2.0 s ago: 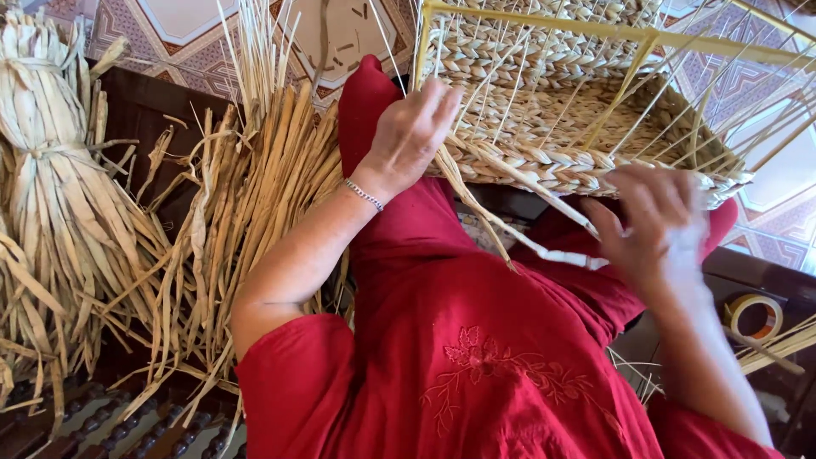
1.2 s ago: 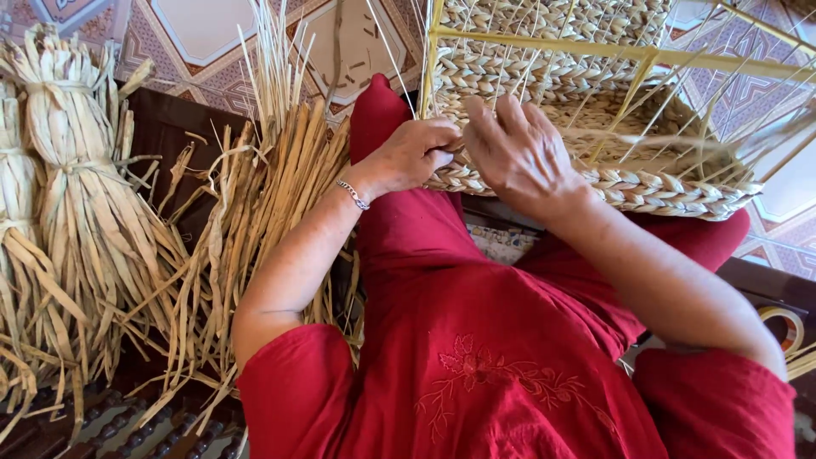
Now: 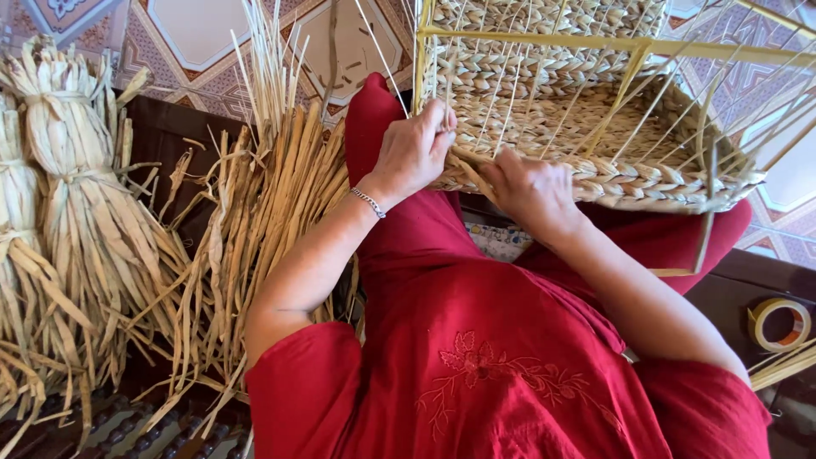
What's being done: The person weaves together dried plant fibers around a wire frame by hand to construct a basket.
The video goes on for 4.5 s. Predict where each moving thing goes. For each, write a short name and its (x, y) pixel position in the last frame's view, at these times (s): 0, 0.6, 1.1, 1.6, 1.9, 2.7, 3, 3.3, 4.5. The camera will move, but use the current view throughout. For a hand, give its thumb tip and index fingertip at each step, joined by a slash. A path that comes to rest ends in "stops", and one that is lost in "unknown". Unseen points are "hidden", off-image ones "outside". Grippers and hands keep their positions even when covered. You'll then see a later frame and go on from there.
woven basket with yellow wire frame: (576, 125) (580, 125) (574, 119) (575, 119) (533, 122) (514, 129) (540, 132) (546, 127) (569, 127)
dried tan fiber strand: hidden hidden hidden hidden hidden (271, 165) (366, 160) (488, 178) (610, 178)
left hand: (452, 130)/(445, 118) (458, 155)/(476, 142) (481, 159)/(475, 150) (456, 153)/(457, 153) (449, 128)/(446, 95) (276, 176)/(268, 167) (348, 191)/(335, 166) (418, 190)/(420, 176) (458, 181)/(454, 182)
right hand: (484, 166)/(508, 175) (530, 170)/(550, 172) (528, 141)/(546, 150) (495, 152)/(530, 153) (553, 195)/(571, 193) (533, 178)/(538, 170) (489, 181)/(486, 172) (530, 161)/(523, 162) (480, 164)/(500, 163)

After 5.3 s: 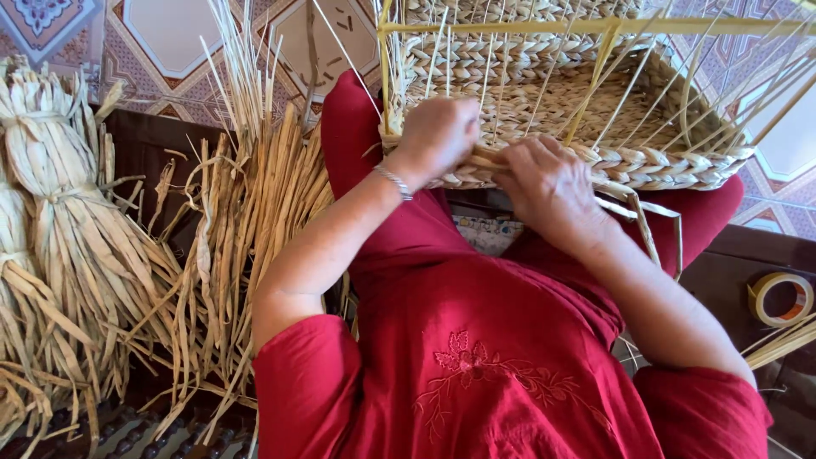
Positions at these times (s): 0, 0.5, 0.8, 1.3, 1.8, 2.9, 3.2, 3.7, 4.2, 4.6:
woven basket with yellow wire frame: (551, 102) (553, 99) (551, 104) (550, 105) (556, 106) (572, 106) stops
dried tan fiber strand: (599, 186) (616, 216) (612, 214) (535, 221) (542, 244) hidden hidden hidden hidden hidden
left hand: (474, 117)/(465, 130) (463, 174)/(482, 131) (458, 171)/(486, 136) (475, 157)/(467, 140) (475, 130)/(475, 132) (493, 179)/(510, 158) (501, 171)/(504, 136) (490, 145)/(486, 151) (489, 130)/(504, 112) (494, 168)/(517, 157)
right hand: (497, 174)/(507, 162) (503, 173)/(516, 165) (499, 161)/(490, 152) (503, 137)/(510, 136) (509, 173)/(522, 171) (549, 160)/(540, 156) (554, 141)/(567, 150) (526, 163)/(541, 152) (539, 215)/(555, 197) (565, 192)/(571, 191)

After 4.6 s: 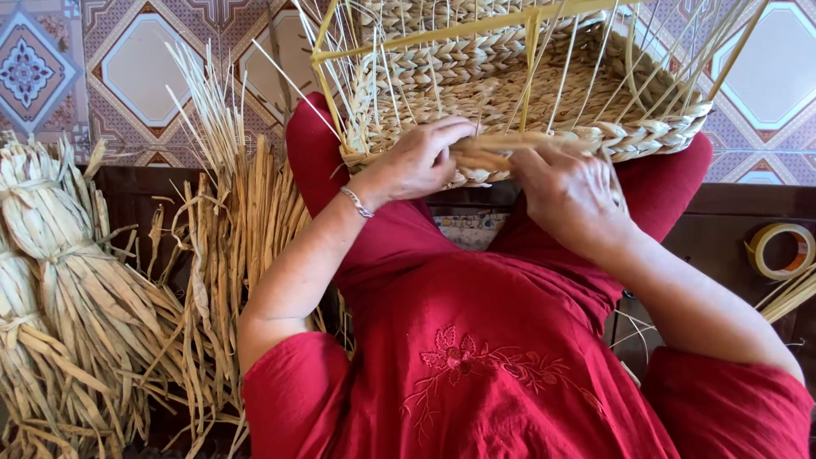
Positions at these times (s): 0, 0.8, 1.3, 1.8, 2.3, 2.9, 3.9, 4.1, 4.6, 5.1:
left hand: (453, 158)/(474, 144) (480, 155)/(473, 140) (465, 158)/(457, 156) (476, 128)/(469, 118) (484, 138)/(507, 108) (514, 158)/(493, 147) (494, 157)/(490, 152) (486, 174)/(474, 176) (488, 121)/(472, 71) (513, 162)/(510, 141)
right hand: (520, 171)/(525, 168) (512, 141)/(511, 146) (487, 148)/(522, 130) (501, 159)/(520, 160) (546, 189)/(550, 174) (546, 136)/(546, 142) (504, 146)/(535, 137) (499, 133)/(535, 135) (521, 185)/(530, 149) (538, 153)/(549, 130)

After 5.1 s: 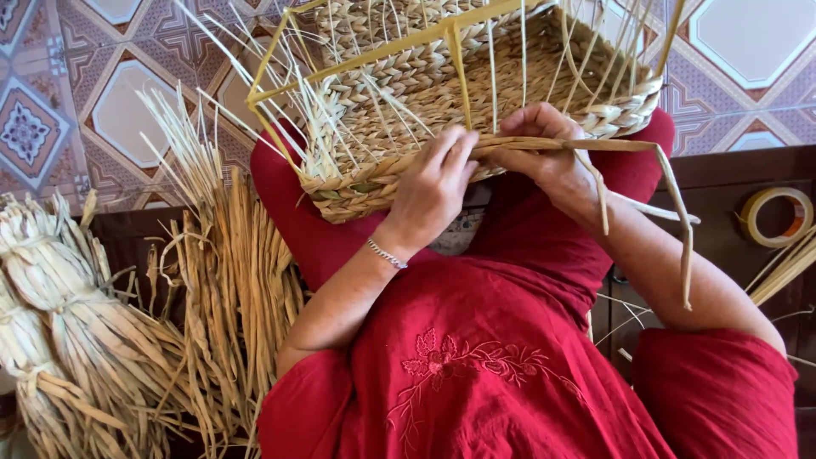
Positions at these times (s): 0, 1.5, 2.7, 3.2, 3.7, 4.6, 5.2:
woven basket with yellow wire frame: (462, 99) (473, 93) (459, 96) (403, 129) (410, 124) (423, 125) (441, 122)
dried tan fiber strand: hidden hidden hidden hidden (214, 267) (571, 197) (568, 299)
left hand: (472, 167)/(464, 148) (490, 109)/(470, 77) (475, 109)/(460, 67) (176, 247)/(173, 239) (213, 242)/(217, 239) (424, 191)/(430, 173) (436, 189)/(443, 179)
right hand: (497, 155)/(506, 131) (528, 95)/(520, 114) (630, 178)/(582, 182) (549, 158)/(547, 151) (565, 170)/(563, 172) (677, 142)/(660, 147) (523, 175)/(529, 165)

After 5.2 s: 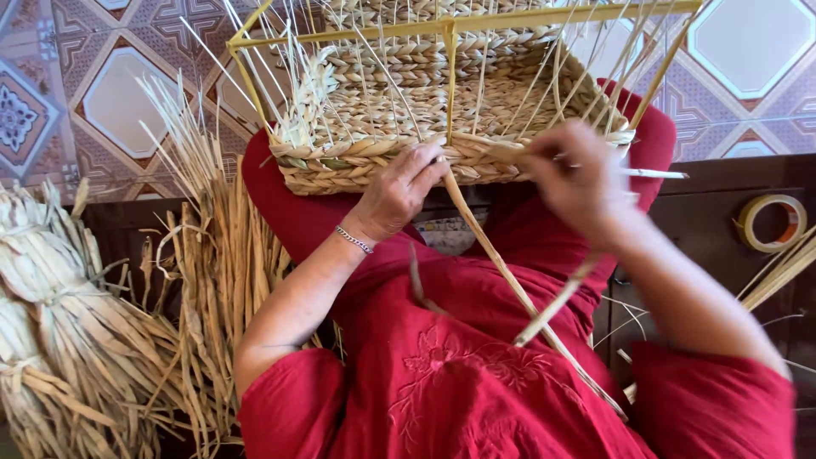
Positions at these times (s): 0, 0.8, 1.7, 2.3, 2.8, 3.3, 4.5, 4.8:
woven basket with yellow wire frame: (444, 102) (457, 106) (455, 101) (462, 102) (461, 103) (461, 97) stops
dried tan fiber strand: (574, 283) (632, 300) (577, 127) (578, 132) (581, 150) (593, 194) hidden hidden
left hand: (438, 173)/(445, 161) (465, 144)/(479, 124) (479, 160)/(481, 106) (485, 152)/(482, 143) (479, 144)/(479, 151) (482, 114)/(505, 79) (508, 168)/(500, 148) (508, 149)/(511, 134)
right hand: (528, 157)/(535, 146) (574, 237)/(576, 235) (603, 131)/(620, 115) (617, 128)/(630, 109) (560, 156)/(603, 144) (525, 157)/(539, 150) (562, 140)/(561, 148) (566, 141)/(563, 139)

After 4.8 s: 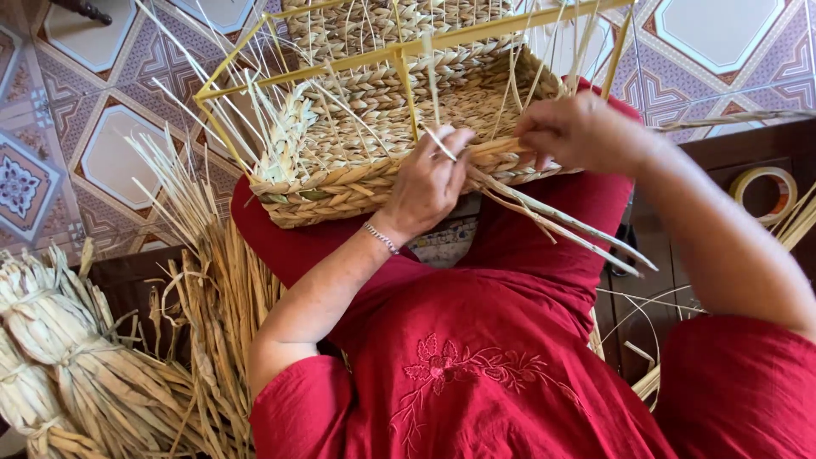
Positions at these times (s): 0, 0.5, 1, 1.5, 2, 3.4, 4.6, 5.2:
left hand: (468, 157)/(466, 143) (460, 136)/(456, 119) (476, 129)/(494, 116) (487, 161)/(488, 153) (487, 164)/(480, 148) (493, 169)/(508, 138) (490, 138)/(492, 142) (505, 130)/(517, 118)
right hand: (521, 142)/(520, 140) (497, 161)/(510, 151) (524, 177)/(515, 154) (528, 133)/(525, 131) (510, 152)/(523, 136) (556, 138)/(551, 136) (511, 144)/(542, 138) (545, 185)/(553, 168)

